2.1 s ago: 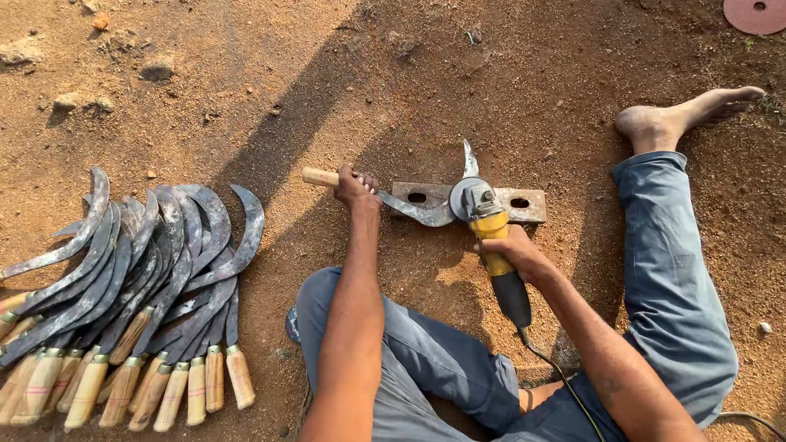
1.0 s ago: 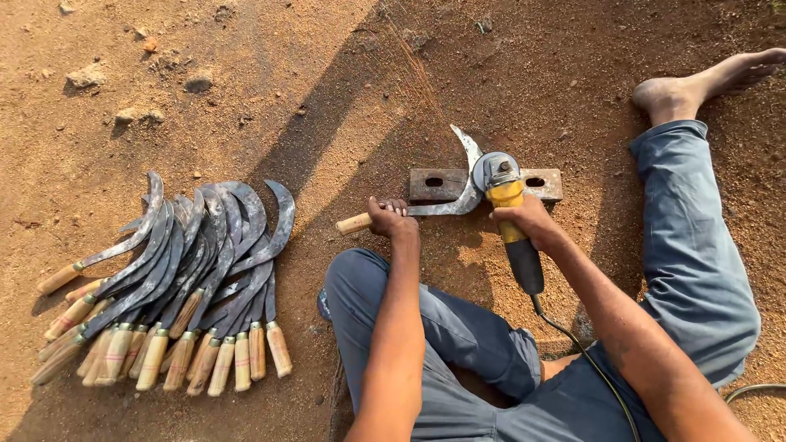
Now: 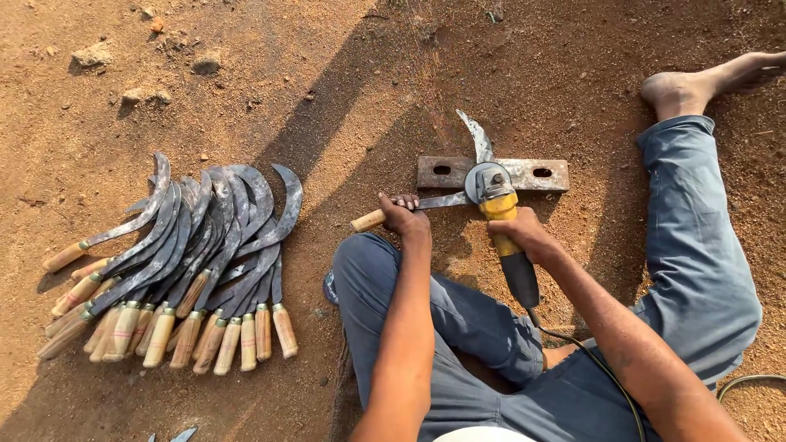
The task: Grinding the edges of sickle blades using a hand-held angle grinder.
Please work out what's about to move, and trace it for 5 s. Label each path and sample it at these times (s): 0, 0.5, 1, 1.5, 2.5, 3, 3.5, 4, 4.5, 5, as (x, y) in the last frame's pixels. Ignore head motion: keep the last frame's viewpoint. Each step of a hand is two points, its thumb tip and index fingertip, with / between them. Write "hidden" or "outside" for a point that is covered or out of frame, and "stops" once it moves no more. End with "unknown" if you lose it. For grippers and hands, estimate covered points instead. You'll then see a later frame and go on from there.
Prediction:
curved sickle with wooden handle: (451, 200) (447, 201) (448, 202) (449, 202) (447, 202) (448, 202) (436, 184) (441, 180) stops
yellow and black angle grinder: (505, 233) (500, 238) (502, 241) (508, 240) (501, 229) (508, 227) (497, 225) (500, 221) (505, 215) (496, 221)
left hand: (379, 195)/(392, 203) (378, 196)/(391, 206) (379, 199)/(390, 206) (377, 200)/(391, 207) (377, 200)/(389, 207) (374, 199)/(388, 208) (386, 112)/(393, 131) (397, 112)/(399, 122) (407, 106)/(408, 113) (415, 100)/(416, 107)
right hand: (489, 232)/(491, 224) (485, 240)/(485, 230) (486, 241)/(488, 233) (491, 237)/(492, 231) (484, 225)/(486, 219) (490, 220)/(492, 215) (482, 208)/(480, 208) (483, 207)/(485, 205) (488, 202)/(490, 201) (481, 204)/(479, 202)

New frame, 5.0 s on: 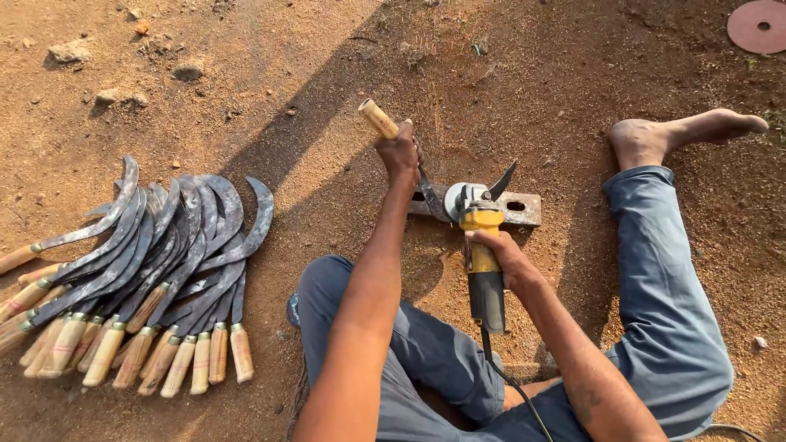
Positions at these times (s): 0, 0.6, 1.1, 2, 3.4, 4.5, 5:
curved sickle with wooden handle: (434, 203) (434, 195) (432, 196) (435, 184) (457, 204) (470, 203) (470, 198)
yellow and black angle grinder: (483, 253) (493, 250) (499, 253) (503, 258) (522, 257) (526, 255) (546, 246)
left hand: (408, 123)/(409, 130) (415, 116)/(415, 123) (416, 110)/(414, 115) (470, 85)/(465, 86) (508, 92)/(505, 93) (528, 91)/(522, 95) (515, 93)/(512, 101)
right hand: (469, 235)/(467, 231) (479, 234)/(479, 232) (481, 238)/(484, 237) (489, 240)/(486, 241) (511, 236)/(510, 237) (516, 233)/(515, 233) (539, 223)/(536, 225)

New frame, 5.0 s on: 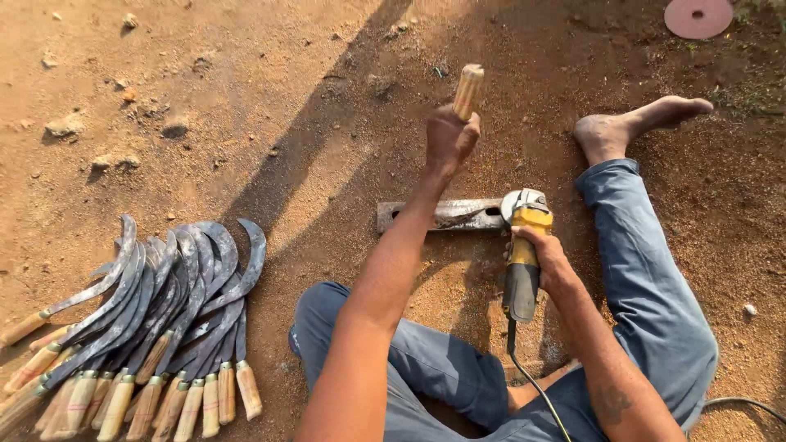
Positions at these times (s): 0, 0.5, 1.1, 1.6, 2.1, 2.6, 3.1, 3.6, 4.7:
curved sickle with wooden handle: (447, 214) (420, 225) (398, 251) (403, 259) (412, 254) (406, 255) (404, 254) (419, 262) (423, 256)
yellow and black angle grinder: (526, 250) (539, 234) (516, 287) (464, 310) (456, 314) (460, 316) (466, 314) (471, 292) (479, 285)
left hand: (474, 111)/(473, 119) (433, 248)/(420, 254) (410, 301)/(395, 298) (449, 318)/(445, 329) (448, 317)/(453, 317) (450, 320)/(451, 320) (445, 310)/(442, 319) (428, 310)/(426, 328) (432, 306)/(430, 323)
right hand: (515, 230)/(514, 231) (529, 226)/(522, 225) (511, 270)/(503, 267) (453, 285)/(444, 291) (444, 294)/(438, 302) (447, 296)/(442, 303) (449, 296)/(446, 299) (452, 282)/(456, 274) (460, 273)/(465, 266)

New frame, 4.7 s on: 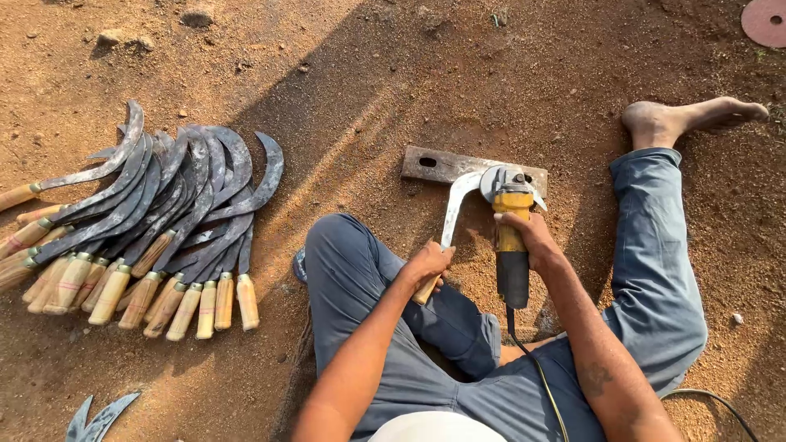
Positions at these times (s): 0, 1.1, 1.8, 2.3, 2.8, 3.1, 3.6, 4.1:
yellow and black angle grinder: (512, 233) (498, 238) (494, 227) (509, 228) (506, 229) (519, 227) (526, 228) (526, 229)
left hand: (455, 248)/(449, 264) (456, 250)/(447, 267) (464, 251)/(460, 270) (475, 254)/(470, 274) (471, 256)/(468, 280) (467, 257)/(462, 273) (469, 257)/(465, 279) (471, 260)/(467, 280)
right hand: (497, 217)/(500, 214) (482, 224)/(483, 222) (478, 212)/(483, 210) (496, 212)/(498, 210) (491, 212)/(493, 212) (510, 207)/(511, 207) (514, 209)/(515, 210) (516, 210)/(517, 209)

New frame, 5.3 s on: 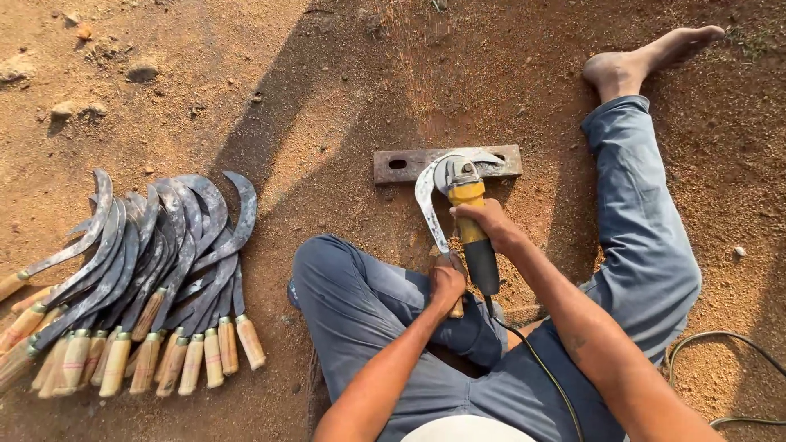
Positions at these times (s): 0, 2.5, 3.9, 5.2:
curved sickle with wooden handle: (424, 199) (414, 230) (375, 210) (391, 236)
yellow and black angle grinder: (472, 222) hidden (524, 225) (517, 220)
left hand: (458, 256)/(460, 272) (480, 259)/(493, 230) (319, 200)/(322, 200) (496, 296)/(491, 258)

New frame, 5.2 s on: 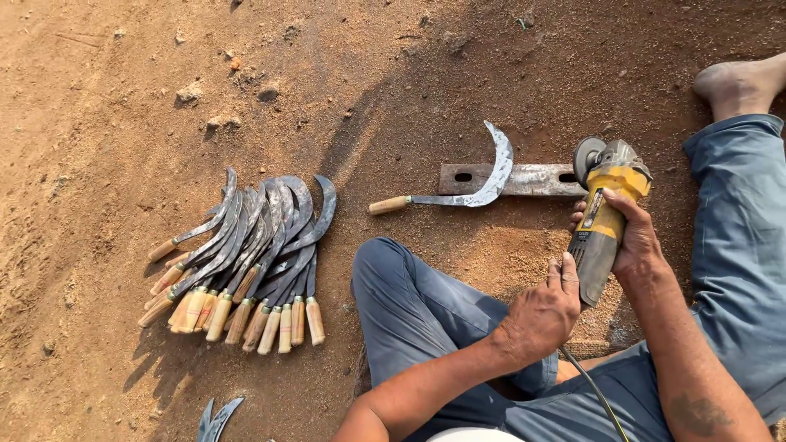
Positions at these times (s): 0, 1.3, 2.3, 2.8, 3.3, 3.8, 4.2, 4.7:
curved sickle with wooden handle: (464, 200) (464, 200) (464, 200) (458, 220) stops
yellow and black angle grinder: (605, 217) (598, 212) (574, 235) (601, 244) (588, 246) (566, 231) (575, 235) (575, 229)
left hand: (565, 292)/(563, 251) (597, 278)/(574, 259) (506, 239)/(494, 253) (378, 209)/(390, 219) (370, 161)/(383, 169) (407, 151)/(408, 160) stops
right hand: (608, 192)/(587, 191) (613, 184)/(589, 177) (563, 215)/(558, 215) (590, 225)/(587, 220) (576, 231)/(575, 230) (545, 235)/(550, 219) (552, 239)/(558, 224) (553, 233)/(559, 221)

